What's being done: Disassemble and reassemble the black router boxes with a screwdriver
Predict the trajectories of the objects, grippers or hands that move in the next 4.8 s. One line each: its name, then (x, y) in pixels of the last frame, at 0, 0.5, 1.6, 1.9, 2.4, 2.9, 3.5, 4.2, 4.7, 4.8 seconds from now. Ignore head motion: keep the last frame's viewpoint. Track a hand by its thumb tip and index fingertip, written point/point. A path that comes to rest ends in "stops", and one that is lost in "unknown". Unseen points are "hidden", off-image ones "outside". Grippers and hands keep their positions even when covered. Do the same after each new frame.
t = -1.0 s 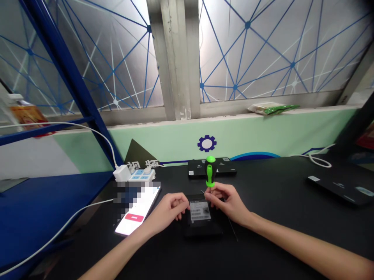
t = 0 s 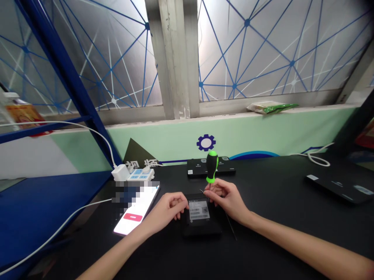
lime green and black screwdriver: (211, 175) (212, 175) (233, 192) (239, 184) (229, 168) (235, 190) (232, 197) (233, 205) (223, 198) (223, 198)
dark green and black screwdriver: (228, 218) (228, 218) (228, 218) (228, 218) (228, 218) (228, 218) (228, 218) (219, 203) (220, 201) (218, 200)
black router cover with label: (199, 212) (200, 212) (200, 213) (200, 213) (201, 220) (199, 222) (198, 221) (199, 210) stops
black router shell: (201, 235) (201, 234) (201, 236) (201, 235) (201, 245) (206, 249) (201, 247) (201, 231) stops
left hand: (191, 202)/(187, 211) (191, 202)/(187, 211) (191, 203)/(188, 211) (190, 203)/(179, 209) (192, 214)/(181, 214) (189, 209)/(193, 206) (197, 224)/(198, 206) (196, 226)/(198, 197) (196, 237)/(202, 199) (197, 231)/(202, 200)
right hand: (204, 192)/(208, 194) (209, 189)/(206, 192) (211, 184)/(209, 197) (219, 176)/(215, 180) (222, 165)/(222, 170) (224, 184)/(234, 189) (223, 188)/(233, 192) (215, 192)/(227, 198) (214, 190)/(225, 198) (213, 188)/(225, 197)

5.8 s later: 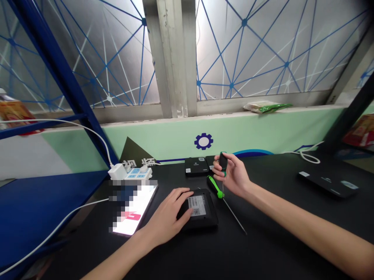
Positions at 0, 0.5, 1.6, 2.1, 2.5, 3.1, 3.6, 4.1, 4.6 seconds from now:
dark green and black screwdriver: (223, 170) (215, 166) (205, 167) stops
black router shell: (200, 226) (200, 227) (202, 229) (202, 227) (201, 228) (202, 235) stops
left hand: (192, 210)/(196, 194) (192, 209)/(197, 195) (199, 233)/(197, 193) (199, 231)/(198, 193) (199, 233)/(197, 193) (199, 241)/(198, 196) stops
right hand: (223, 153)/(218, 160) (212, 147)/(214, 152) (198, 149)/(210, 154) (195, 152)/(208, 155) (194, 152)/(207, 155) (196, 154)/(207, 158) (198, 154)/(207, 158) (198, 155)/(207, 159) (195, 151)/(206, 157)

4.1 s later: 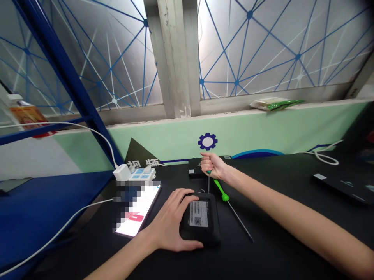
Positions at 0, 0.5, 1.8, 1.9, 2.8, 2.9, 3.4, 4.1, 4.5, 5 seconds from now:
dark green and black screwdriver: (209, 171) (208, 170) (208, 172) (208, 172) (208, 174) (208, 173) (209, 172) (206, 175) (209, 164) (217, 193)
black router shell: (205, 243) (206, 243) (205, 240) (205, 240) (203, 242) (204, 243) (204, 246) (204, 241) (204, 240) (196, 240)
left hand: (201, 247)/(201, 202) (201, 247)/(201, 202) (200, 245)/(201, 200) (200, 245)/(201, 200) (199, 245)/(201, 199) (200, 247)/(201, 200) (200, 249)/(201, 204) (199, 245)/(200, 199) (201, 246)/(199, 200) (190, 205)/(195, 196)
right hand: (201, 155)/(211, 159) (198, 151)/(209, 157) (199, 153)/(208, 159) (198, 153)/(208, 159) (199, 158)/(209, 162) (200, 157)/(211, 161) (200, 155)/(210, 159) (194, 158)/(205, 162) (203, 148)/(207, 151) (203, 173)/(207, 182)

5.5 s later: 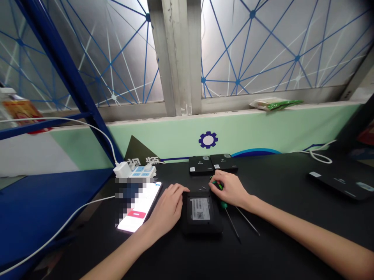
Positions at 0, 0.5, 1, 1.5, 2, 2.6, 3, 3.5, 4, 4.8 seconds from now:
lime green and black screwdriver: (231, 201) (233, 199) (217, 181) stops
dark green and black screwdriver: (224, 205) (227, 207) (239, 231) stops
black router cover with label: (201, 211) (201, 211) (201, 211) (200, 211) (200, 211) (200, 209) (200, 209) (200, 200) (200, 196) (190, 174)
left hand: (182, 195)/(191, 195) (183, 194)/(191, 195) (182, 196)/(190, 191) (181, 196)/(188, 189) (182, 196)/(188, 189) (182, 195)/(188, 190) (182, 195)/(188, 189) (182, 195)/(187, 189) (182, 195)/(188, 189) (182, 198)/(178, 212)
right hand: (211, 184)/(214, 188) (213, 187)/(213, 189) (205, 226)/(195, 198) (203, 235)/(191, 198) (205, 236)/(191, 202) (207, 235)/(195, 203) (208, 236)/(194, 204) (208, 221)/(197, 195) (206, 217)/(195, 189) (190, 186)/(185, 169)

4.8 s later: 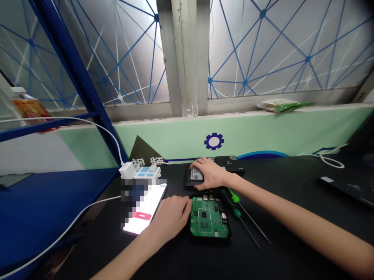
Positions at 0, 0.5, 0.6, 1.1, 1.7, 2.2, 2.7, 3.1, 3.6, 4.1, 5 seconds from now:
black router shell: (210, 236) (210, 236) (210, 236) (212, 238) (213, 238) (212, 238) (212, 239) (205, 239) (214, 222) stops
green circuit board: (209, 218) (209, 218) (209, 218) (211, 218) (210, 218) (210, 218) (210, 216) (210, 217) (230, 201) (236, 190) (218, 213)
right hand: (197, 188)/(192, 170) (201, 189)/(193, 172) (202, 189)/(195, 174) (225, 208)/(217, 209) (222, 210)/(215, 212) (222, 211)/(217, 212) (225, 211)/(220, 211) (226, 210)/(221, 212) (227, 198)/(232, 198) (231, 196)/(236, 192) (227, 208)/(226, 209)

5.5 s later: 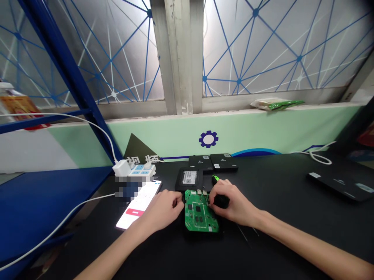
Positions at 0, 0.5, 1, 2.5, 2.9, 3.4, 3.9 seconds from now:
black router cover with label: (189, 179) (189, 179) (189, 179) (189, 180) (189, 176) (205, 190) (202, 212)
left hand: (178, 201)/(175, 211) (179, 203)/(174, 211) (179, 203)/(174, 210) (179, 204)/(174, 213) (179, 204)/(173, 213) (179, 206)/(174, 217) (177, 207)/(177, 219)
right hand: (215, 205)/(214, 206) (215, 205)/(213, 207) (214, 206)/(212, 207) (191, 194)/(186, 170) (192, 189)/(187, 167) (215, 207)/(204, 183) (217, 237)/(205, 207)

